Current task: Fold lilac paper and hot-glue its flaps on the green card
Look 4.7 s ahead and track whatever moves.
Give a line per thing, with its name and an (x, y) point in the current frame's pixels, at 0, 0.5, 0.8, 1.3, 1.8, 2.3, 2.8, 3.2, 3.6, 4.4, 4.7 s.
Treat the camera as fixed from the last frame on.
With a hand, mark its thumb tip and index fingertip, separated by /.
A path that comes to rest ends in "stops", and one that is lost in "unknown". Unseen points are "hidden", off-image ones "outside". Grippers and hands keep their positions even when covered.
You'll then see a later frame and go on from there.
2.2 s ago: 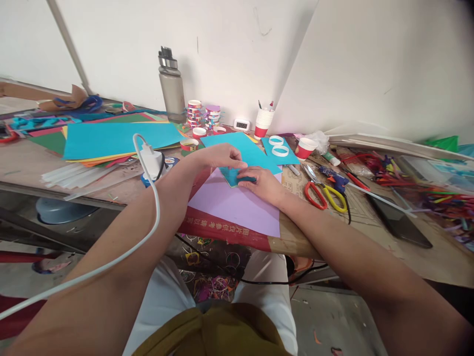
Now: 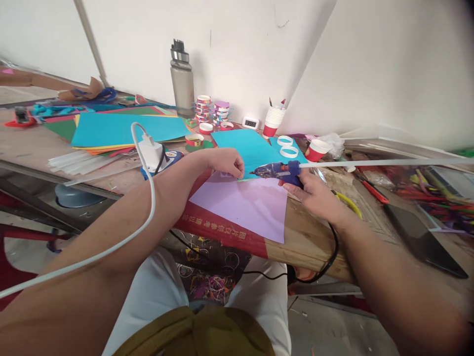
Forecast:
blue hot glue gun: (283, 173) (278, 179) (277, 179) (274, 180) (274, 179) (272, 178) (276, 176) (289, 168) (340, 159) (353, 188) (353, 188)
right hand: (284, 185)/(281, 175) (281, 190)/(280, 184) (282, 189)/(279, 182) (281, 190)/(277, 182) (278, 190)/(278, 187) (276, 188)/(271, 179) (278, 188)/(274, 180) (288, 183)/(289, 183) (332, 169)/(334, 174) (265, 182)/(261, 168) (248, 187)/(246, 173)

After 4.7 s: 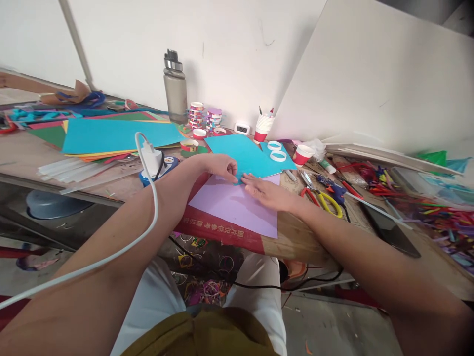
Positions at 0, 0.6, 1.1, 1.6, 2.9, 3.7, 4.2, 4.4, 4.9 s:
card with turquoise and light green sides: (241, 156) (244, 156) (240, 158) (240, 162) (248, 142) (257, 144) stops
left hand: (236, 183)/(232, 177) (232, 168)/(229, 174) (227, 150)/(223, 154) (233, 150)/(227, 157) (254, 149)/(258, 150) (258, 141)/(257, 145) unknown
right hand: (244, 189)/(241, 177) (231, 198)/(229, 179) (242, 187)/(244, 171) (243, 190)/(244, 179) (265, 156)/(259, 157) (271, 152)/(262, 149) (271, 153)/(261, 148) (263, 157)/(256, 152) (264, 160)/(259, 154)

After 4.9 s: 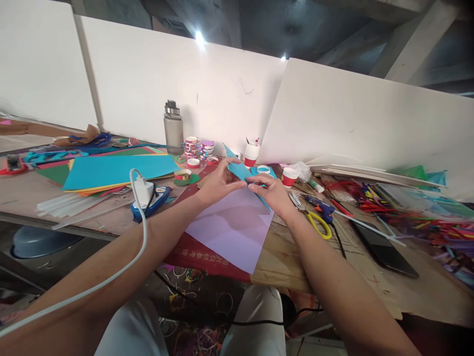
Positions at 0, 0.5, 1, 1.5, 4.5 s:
card with turquoise and light green sides: (242, 173) (243, 174) (265, 149) (235, 137) (236, 230)
lilac paper sheet: (233, 224) (233, 224) (233, 224) (233, 224) (343, 177)
left hand: (247, 185)/(239, 165) (246, 181)/(236, 164) (235, 166)/(232, 158) (226, 155)/(227, 154) (259, 209)/(265, 180)
right hand: (248, 186)/(245, 181) (252, 181)/(246, 179) (283, 168)/(279, 165) (270, 167)/(262, 165) (340, 169)/(338, 157)

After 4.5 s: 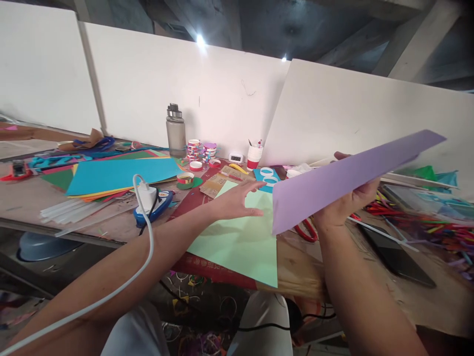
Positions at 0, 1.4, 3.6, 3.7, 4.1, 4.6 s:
lilac paper sheet: (352, 180) (257, 181) (244, 193) (242, 192) (252, 182) (285, 156)
left hand: (265, 214)/(270, 184) (229, 163)/(230, 161) (228, 186)/(218, 174) (230, 187)/(222, 178) (235, 174)/(230, 174) (233, 160)/(233, 157)
right hand: (349, 172)/(347, 160) (288, 183)/(309, 157) (257, 206)/(262, 203) (258, 205)/(262, 201) (282, 176)/(294, 157) (304, 166)/(305, 177)

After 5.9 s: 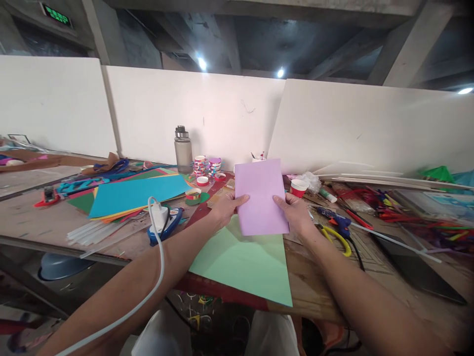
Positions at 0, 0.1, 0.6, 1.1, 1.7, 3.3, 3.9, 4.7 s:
lilac paper sheet: (261, 197) (261, 197) (262, 209) (266, 204) (271, 199) (259, 193) (258, 196) (257, 213)
left hand: (251, 197)/(251, 193) (251, 197)/(251, 192) (254, 203)/(253, 202) (257, 208)/(256, 205) (252, 201)/(253, 204) (236, 185)/(232, 188) (236, 188)/(234, 187) (241, 194)/(238, 190)
right hand: (273, 197)/(273, 200) (273, 197)/(273, 201) (277, 194)/(275, 192) (281, 192)/(282, 188) (287, 190)/(290, 188) (285, 189)/(286, 194) (280, 194)/(284, 196) (279, 197)/(279, 195)

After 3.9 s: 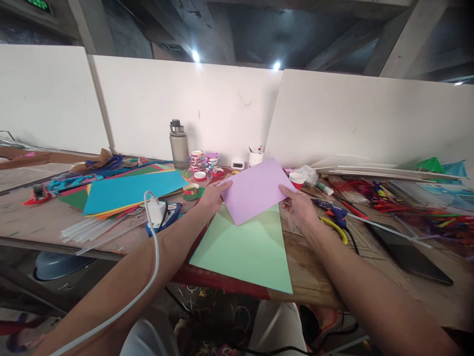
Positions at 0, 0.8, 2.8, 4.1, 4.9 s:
lilac paper sheet: (257, 190) (256, 206) (254, 204) (257, 210) (255, 214)
left hand: (235, 182)/(233, 181) (239, 187)/(236, 184) (236, 180)/(234, 184) (234, 200)/(232, 197) (246, 194)/(242, 199)
right hand: (279, 187)/(283, 188) (278, 189)/(277, 188) (279, 187)/(279, 193) (276, 188)/(279, 196) (274, 189)/(277, 197)

